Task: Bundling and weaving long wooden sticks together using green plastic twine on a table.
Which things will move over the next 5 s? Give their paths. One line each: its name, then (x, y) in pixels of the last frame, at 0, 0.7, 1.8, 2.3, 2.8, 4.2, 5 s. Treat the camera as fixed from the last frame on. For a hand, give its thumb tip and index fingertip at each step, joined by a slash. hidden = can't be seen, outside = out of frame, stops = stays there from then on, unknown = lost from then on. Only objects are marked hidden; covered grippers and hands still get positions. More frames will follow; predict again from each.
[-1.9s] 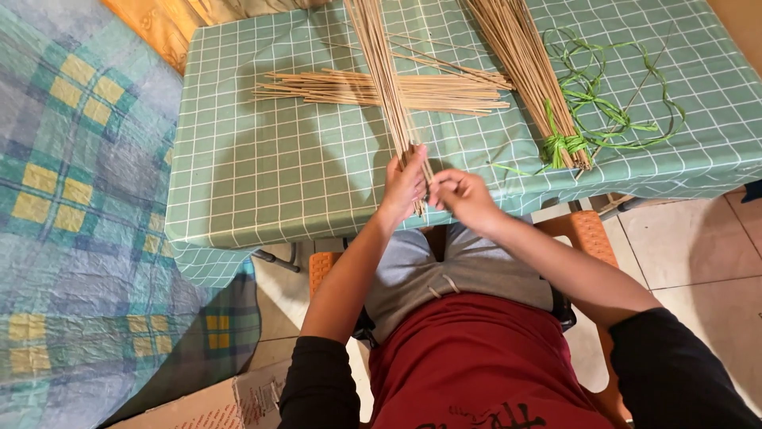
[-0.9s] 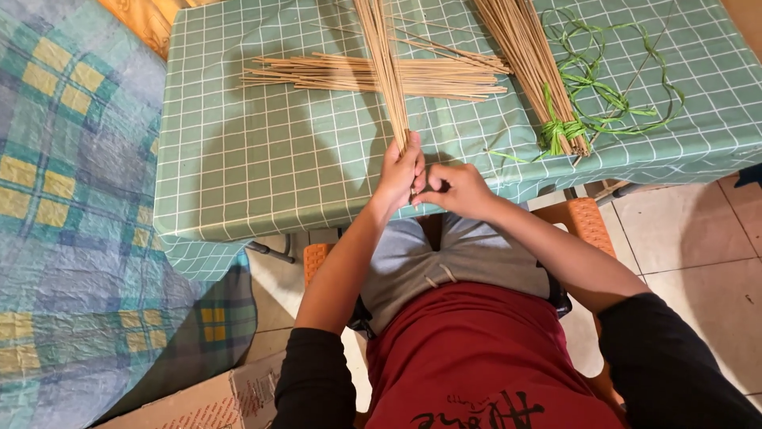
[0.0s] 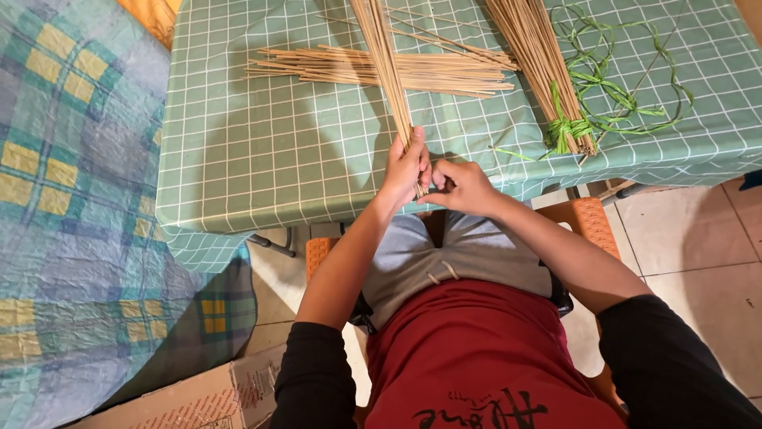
untied bundle of wooden sticks: (388, 74) (393, 75) (390, 68) (392, 72) (390, 66) (418, 71) (403, 69)
thin wooden stick: hidden hidden (403, 86) (402, 99) (479, 34) (425, 78) hidden
left hand: (416, 125)/(420, 142) (427, 132)/(424, 138) (413, 122)/(418, 136) (422, 128)/(421, 137) (421, 129)/(422, 134) (434, 135)/(431, 147) (427, 137)/(428, 144)
right hand: (421, 200)/(440, 184) (420, 197)/(441, 184) (482, 122)/(477, 101) (476, 124)/(479, 117) (512, 105)/(509, 104) (422, 189)/(428, 185) (421, 188)/(435, 185)

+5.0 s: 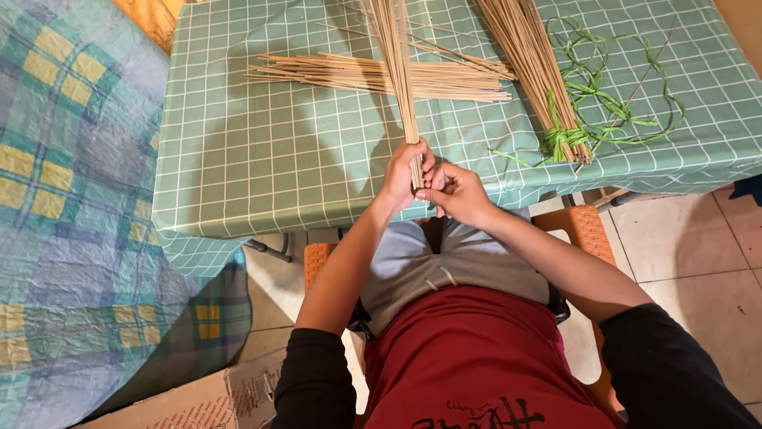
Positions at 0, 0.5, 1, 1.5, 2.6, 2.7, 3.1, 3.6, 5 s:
thin wooden stick: hidden hidden hidden hidden (399, 100) (398, 98) (402, 103) (446, 84) hidden
left hand: (425, 143)/(426, 150) (422, 146)/(419, 149) (412, 133)/(424, 152) (396, 128)/(421, 154) (398, 127)/(420, 154) (399, 128)/(420, 153) (399, 128)/(421, 153) (412, 130)/(422, 151) (433, 153)/(422, 150)
right hand: (419, 194)/(433, 190) (416, 208)/(428, 191) (419, 203)/(432, 194) (433, 183)/(435, 174) (487, 123)/(484, 120) (494, 120)/(491, 116) (498, 118)/(495, 118) (456, 156)/(450, 154) (426, 198)/(450, 196)

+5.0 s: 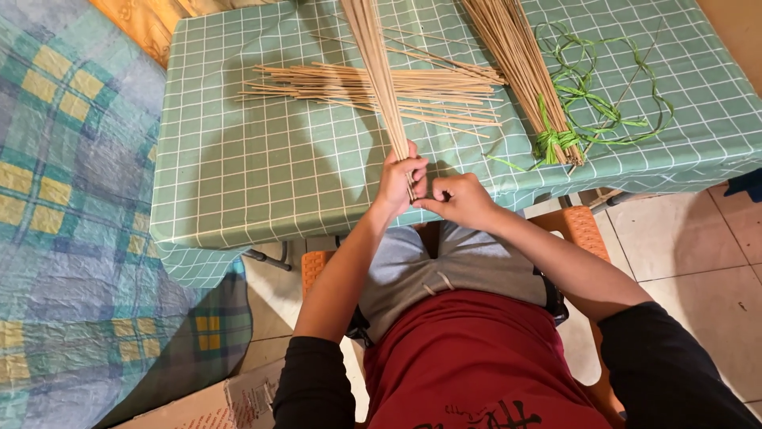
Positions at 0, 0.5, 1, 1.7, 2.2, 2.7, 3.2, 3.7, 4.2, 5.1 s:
thin wooden stick: (405, 116) (403, 116) (409, 103) (440, 87) (397, 103) (398, 105) hidden hidden hidden hidden
left hand: (426, 160)/(415, 157) (421, 151)/(410, 152) (421, 151)/(412, 154) (412, 141)/(413, 156) (422, 145)/(415, 164) (424, 151)/(418, 155) (403, 134)/(410, 151) (401, 136)/(412, 157) (407, 138)/(414, 168) (419, 145)/(416, 150)
right hand: (420, 204)/(444, 201) (476, 145)/(481, 136) (518, 101)/(517, 101) (443, 175)/(447, 151) (416, 203)/(421, 193) (413, 204)/(419, 198) (415, 208)/(421, 194) (413, 211)/(425, 196) stops

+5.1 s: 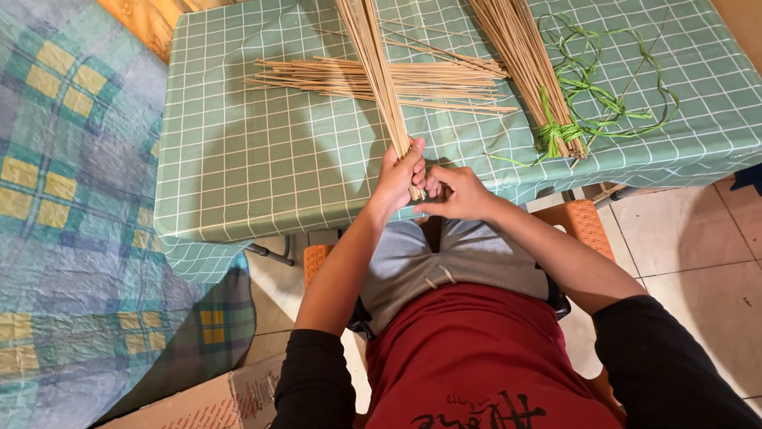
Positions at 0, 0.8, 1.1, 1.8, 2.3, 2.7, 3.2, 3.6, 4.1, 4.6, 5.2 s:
untied bundle of wooden sticks: (381, 79) (392, 81) (394, 81) (391, 77) (399, 80) (379, 79) (394, 79) (389, 78) stops
thin wooden stick: (419, 104) (419, 104) (411, 117) (430, 76) (413, 104) (395, 103) (404, 93) hidden hidden hidden hidden
thin wooden stick: hidden hidden hidden (425, 122) (425, 122) (425, 122) (425, 122) (425, 122) (425, 122) (433, 102) (427, 97)
left hand: (421, 138)/(418, 144) (382, 127)/(417, 150) (384, 127)/(418, 150) (390, 128)/(418, 150) (433, 145)/(424, 155) (420, 140)/(412, 159) (433, 146)/(424, 152) (428, 141)/(424, 153) (402, 128)/(414, 152) (397, 128)/(416, 150) (412, 137)/(417, 153)
right hand: (417, 208)/(429, 190) (467, 130)/(472, 128) (481, 131)/(483, 111) (471, 134)/(463, 123) (424, 180)/(425, 169) (430, 205)/(434, 212) (419, 190)/(421, 203) (417, 193)/(425, 204) (469, 145)/(473, 136) (493, 142)/(477, 125) (446, 163)/(440, 152)

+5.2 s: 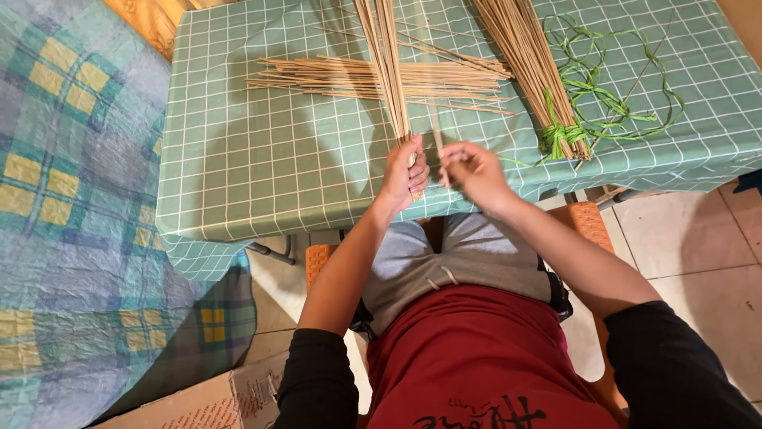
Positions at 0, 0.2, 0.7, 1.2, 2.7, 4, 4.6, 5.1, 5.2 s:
untied bundle of wooden sticks: (391, 79) (390, 78) (380, 80) (375, 79) (400, 77) (413, 78) (390, 79) (371, 80) (373, 81)
thin wooden stick: (431, 95) (403, 101) hidden hidden hidden hidden hidden hidden hidden
thin wooden stick: (429, 104) (429, 104) (429, 104) (429, 104) (423, 102) (422, 96) (416, 81) hidden hidden
left hand: (415, 136)/(420, 152) (430, 135)/(422, 154) (424, 131)/(417, 160) (395, 126)/(414, 150) (392, 128)/(421, 153) (436, 148)/(429, 164) (419, 131)/(419, 162) (421, 135)/(419, 135) (418, 135)/(420, 136)
right hand: (449, 162)/(443, 151) (427, 186)/(424, 173) (421, 190)/(428, 169) (422, 213)/(423, 172) (496, 124)/(491, 124) (425, 181)/(429, 172) (415, 211)/(433, 206) (421, 206)/(440, 199) (422, 207)/(440, 199)

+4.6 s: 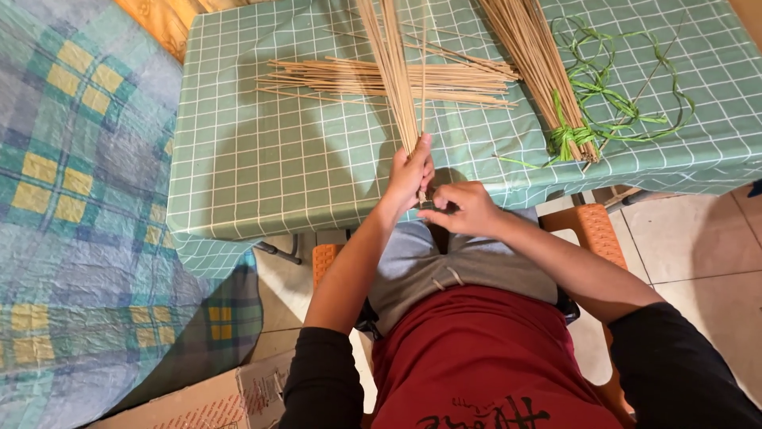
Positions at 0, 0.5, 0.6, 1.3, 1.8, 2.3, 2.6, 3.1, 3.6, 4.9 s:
untied bundle of wooden sticks: (398, 81) (379, 83) (381, 83) (368, 85) (380, 83) (392, 78) (397, 83) (395, 80) (392, 78) (379, 86)
thin wooden stick: hidden hidden hidden hidden hidden hidden (415, 102) (407, 108) (425, 76) (388, 104)
left hand: (426, 133)/(426, 164) (428, 137)/(426, 137) (426, 137)/(427, 138) (419, 131)/(414, 166) (420, 131)/(419, 166) (389, 127)/(422, 156) (389, 127)/(424, 156) (388, 127)/(424, 155) (389, 130)/(426, 155) (429, 136)/(429, 157)
right hand: (421, 213)/(439, 207) (427, 207)/(446, 200) (428, 208)/(446, 200) (428, 201)/(441, 197) (426, 206)/(439, 195) (453, 146)/(456, 132) (491, 129)/(495, 104) (489, 126)/(491, 127) (504, 122)/(502, 123) (437, 180)/(430, 183)

